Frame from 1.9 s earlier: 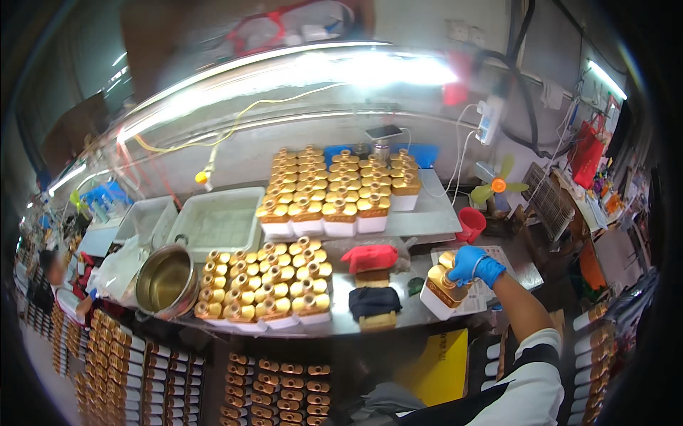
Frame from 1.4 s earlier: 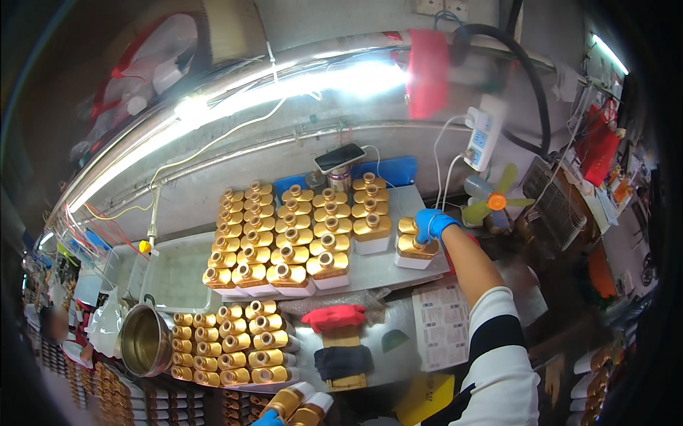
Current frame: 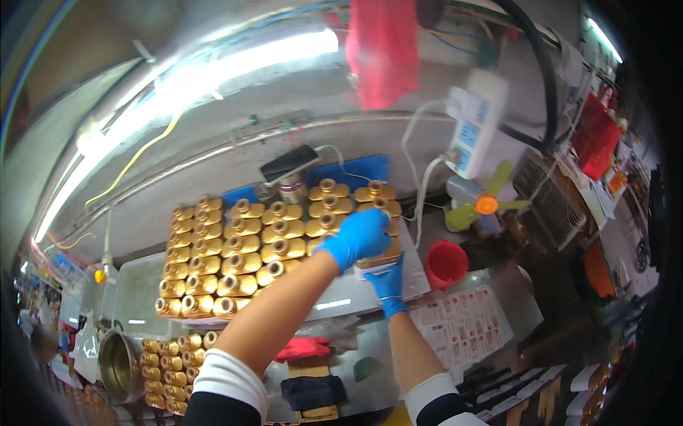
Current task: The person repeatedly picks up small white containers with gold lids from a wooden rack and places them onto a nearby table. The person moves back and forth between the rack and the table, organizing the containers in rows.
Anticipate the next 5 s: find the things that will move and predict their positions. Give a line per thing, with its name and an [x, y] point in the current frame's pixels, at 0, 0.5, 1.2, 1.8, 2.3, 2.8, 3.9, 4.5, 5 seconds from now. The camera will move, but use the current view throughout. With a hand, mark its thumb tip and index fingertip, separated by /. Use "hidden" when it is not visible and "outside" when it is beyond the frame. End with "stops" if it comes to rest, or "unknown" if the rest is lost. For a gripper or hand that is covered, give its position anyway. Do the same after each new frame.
pair of white gold-lidded containers: [378, 248] [390, 218] [382, 211] stops
pair of white gold-lidded containers: hidden hidden hidden outside outside outside outside outside [333, 409]
left hand: [388, 246]/[385, 237] outside outside outside outside outside outside outside outside
right hand: [370, 273]/[410, 250] [379, 243]/[405, 221] [316, 380]/[313, 372] outside outside outside outside outside outside/[339, 418]

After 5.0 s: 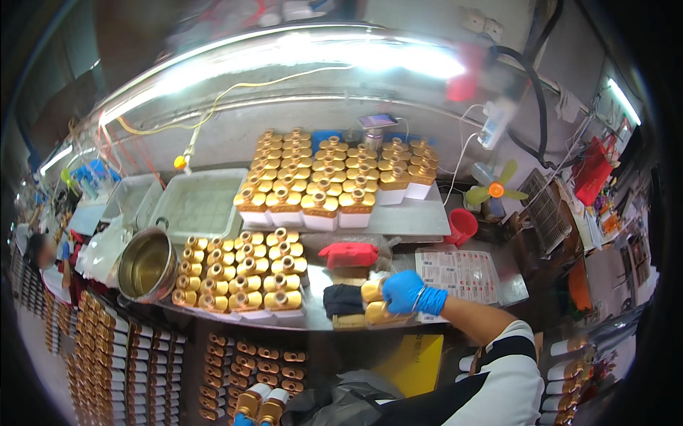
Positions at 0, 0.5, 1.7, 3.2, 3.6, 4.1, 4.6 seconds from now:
pair of white gold-lidded containers: [381, 299] [399, 208] stops
pair of white gold-lidded containers: [261, 405] [346, 314] [423, 198] hidden hidden hidden hidden
left hand: [268, 420]/[252, 409] [346, 329]/[331, 322] [423, 192]/[419, 184] outside outside [241, 421]/[240, 423] [240, 410]/[244, 412]
right hand: [387, 310]/[391, 298] [405, 206]/[403, 204] [424, 323]/[426, 317] [276, 403]/[273, 400] [240, 415]/[242, 412] [208, 406]/[204, 404] [207, 409]/[211, 401]

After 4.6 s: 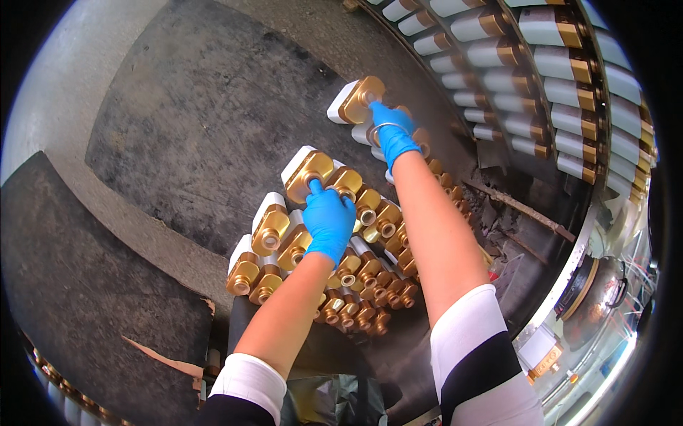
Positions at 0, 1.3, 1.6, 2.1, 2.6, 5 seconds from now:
pair of white gold-lidded containers: [366, 109] outside outside outside outside outside
white gold-lidded container: [307, 173] [300, 333] [423, 417] outside outside outside
white gold-lidded container: [341, 183] [337, 386] outside outside outside outside
left hand: [346, 198]/[334, 199] [327, 383]/[318, 366] outside outside outside outside
right hand: [376, 97]/[381, 113] outside outside outside outside outside

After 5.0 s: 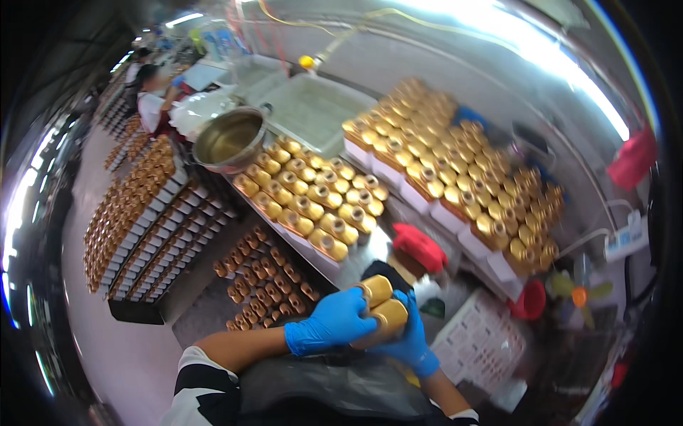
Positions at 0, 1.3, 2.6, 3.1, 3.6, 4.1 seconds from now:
white gold-lidded container: [374, 292] [359, 303] [408, 278] stops
white gold-lidded container: [386, 319] [536, 294] [535, 287] stops
yellow board: [382, 383] [382, 383] [382, 383] [371, 384] [368, 364] [354, 366]
left hand: [386, 320]/[369, 312] [347, 307]/[335, 305] [421, 253]/[421, 247] [330, 321]/[333, 322] [291, 338]/[295, 338] [295, 349]/[298, 348]
right hand: [386, 346]/[412, 297] [527, 300]/[540, 291] [369, 343]/[373, 337] [322, 387]/[329, 388] [319, 405]/[319, 406] [304, 395]/[302, 398]

